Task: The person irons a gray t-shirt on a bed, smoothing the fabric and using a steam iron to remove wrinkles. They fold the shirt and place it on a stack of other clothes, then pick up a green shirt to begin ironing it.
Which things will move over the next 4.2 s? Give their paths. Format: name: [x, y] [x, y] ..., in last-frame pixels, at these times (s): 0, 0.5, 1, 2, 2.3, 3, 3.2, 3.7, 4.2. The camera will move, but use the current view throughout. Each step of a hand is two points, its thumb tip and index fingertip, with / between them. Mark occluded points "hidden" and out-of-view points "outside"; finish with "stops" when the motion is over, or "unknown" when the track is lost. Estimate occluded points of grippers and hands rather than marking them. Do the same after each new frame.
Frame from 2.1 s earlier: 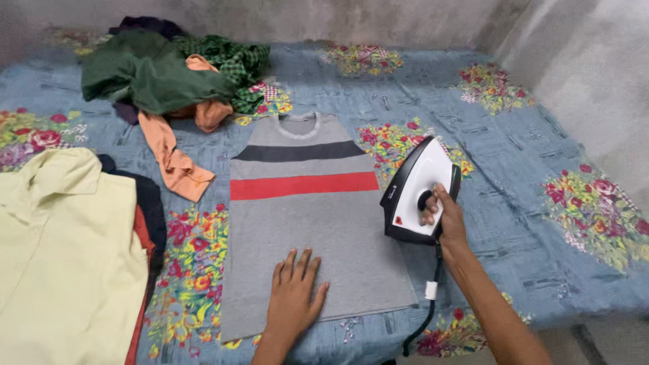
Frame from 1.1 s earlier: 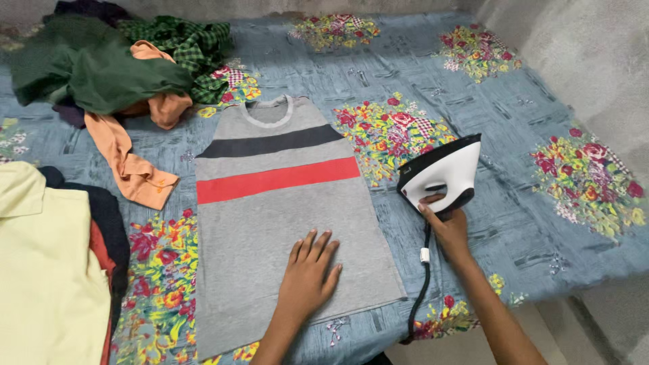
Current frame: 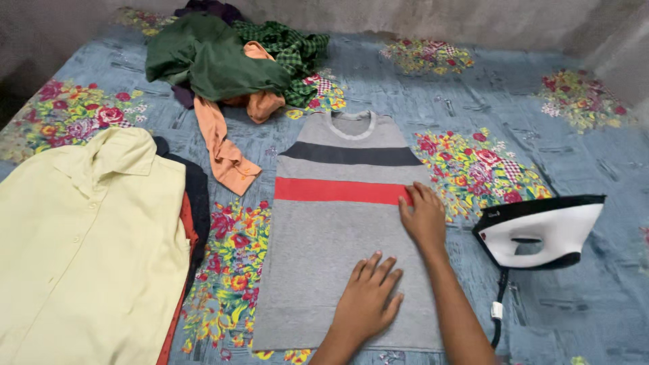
gray striped t-shirt: [350, 228] [350, 228] [350, 228] [355, 203] [350, 226] hidden hidden outside [49, 270]
left hand: [400, 298]/[398, 271] [328, 198]/[320, 174] [322, 194]/[313, 174] [314, 148]/[304, 144] [273, 193]/[265, 186] unknown
right hand: [401, 199]/[408, 187] [399, 199]/[406, 187] [400, 153]/[409, 143] [406, 138]/[408, 137] [430, 192]/[430, 179] outside/[152, 362] outside [10, 310]/[14, 284] [209, 193]/[213, 190]

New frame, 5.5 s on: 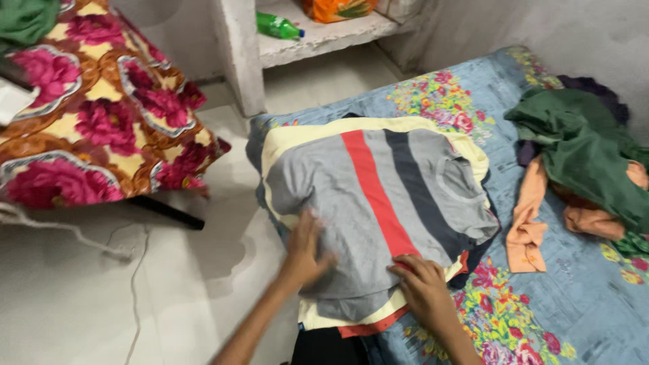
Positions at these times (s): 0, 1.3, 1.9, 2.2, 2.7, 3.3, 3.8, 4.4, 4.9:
gray striped t-shirt: [370, 213] [359, 208] [358, 205] [359, 207] [359, 194] stops
left hand: [337, 254]/[319, 216] [315, 304]/[309, 293] [318, 306]/[312, 298] [316, 323]/[312, 318] [361, 287]/[352, 255] [385, 280]/[378, 245] [408, 297]/[398, 257] outside/[538, 328] [566, 361]/[570, 323]
right hand: [401, 284]/[392, 267] [405, 286]/[396, 273] [403, 288]/[398, 276] [404, 289]/[400, 278] [384, 259]/[389, 236] [386, 260]/[387, 240] [440, 316]/[447, 289] outside/[590, 359] outside

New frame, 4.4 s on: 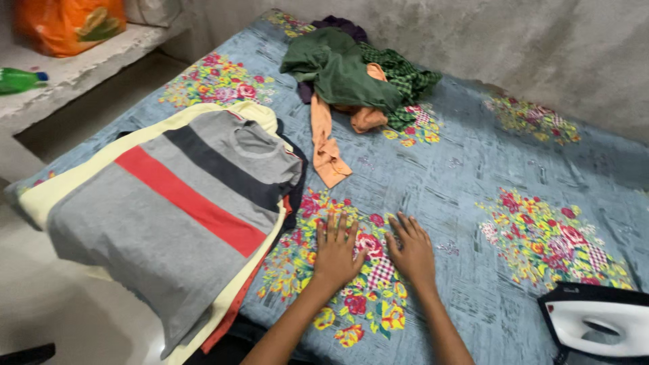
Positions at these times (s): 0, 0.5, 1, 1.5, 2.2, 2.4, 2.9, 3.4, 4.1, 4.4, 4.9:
plain green shirt: [335, 71] [335, 71] [335, 71] [335, 71] [386, 134] [423, 198] [433, 218] [518, 188] [389, 275] [406, 275] [387, 250]
orange shirt: [355, 118] [355, 118] [358, 123] [347, 126] [322, 117] [435, 169] [450, 198] [450, 198] [450, 198] [450, 198] [432, 145]
left hand: [365, 250]/[353, 221] [380, 229]/[370, 203] [363, 174]/[349, 152] [363, 138]/[350, 120] [364, 141]/[359, 129] [364, 151]/[359, 138] [408, 224]/[408, 219] [408, 63]/[406, 77] [354, 268]/[326, 237] [388, 282]/[384, 235] [361, 233]/[356, 206]
right hand: [388, 236]/[392, 218] [390, 236]/[395, 220] [394, 238]/[399, 221] [363, 131]/[371, 112] [488, 116]/[493, 108] [554, 188]/[558, 189] [641, 240]/[615, 251] outside [435, 342]/[429, 322] [465, 231]/[493, 213] [481, 132]/[466, 131]

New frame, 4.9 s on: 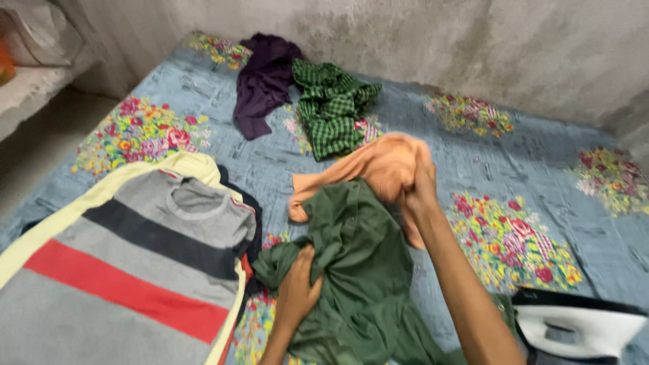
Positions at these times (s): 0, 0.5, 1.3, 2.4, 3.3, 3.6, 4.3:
plain green shirt: [355, 274] [347, 274] [346, 296] [372, 310] [377, 323] outside [419, 285]
orange shirt: [375, 167] [335, 108] stops
left hand: [320, 276]/[309, 249] [316, 270]/[303, 246] [310, 297]/[291, 269] [354, 296]/[321, 254] outside outside [326, 155]/[325, 151]
right hand: [419, 149]/[405, 147] [377, 237]/[375, 225] outside/[428, 354] outside/[407, 364] [430, 293]/[427, 279] outside [542, 163]/[571, 148]

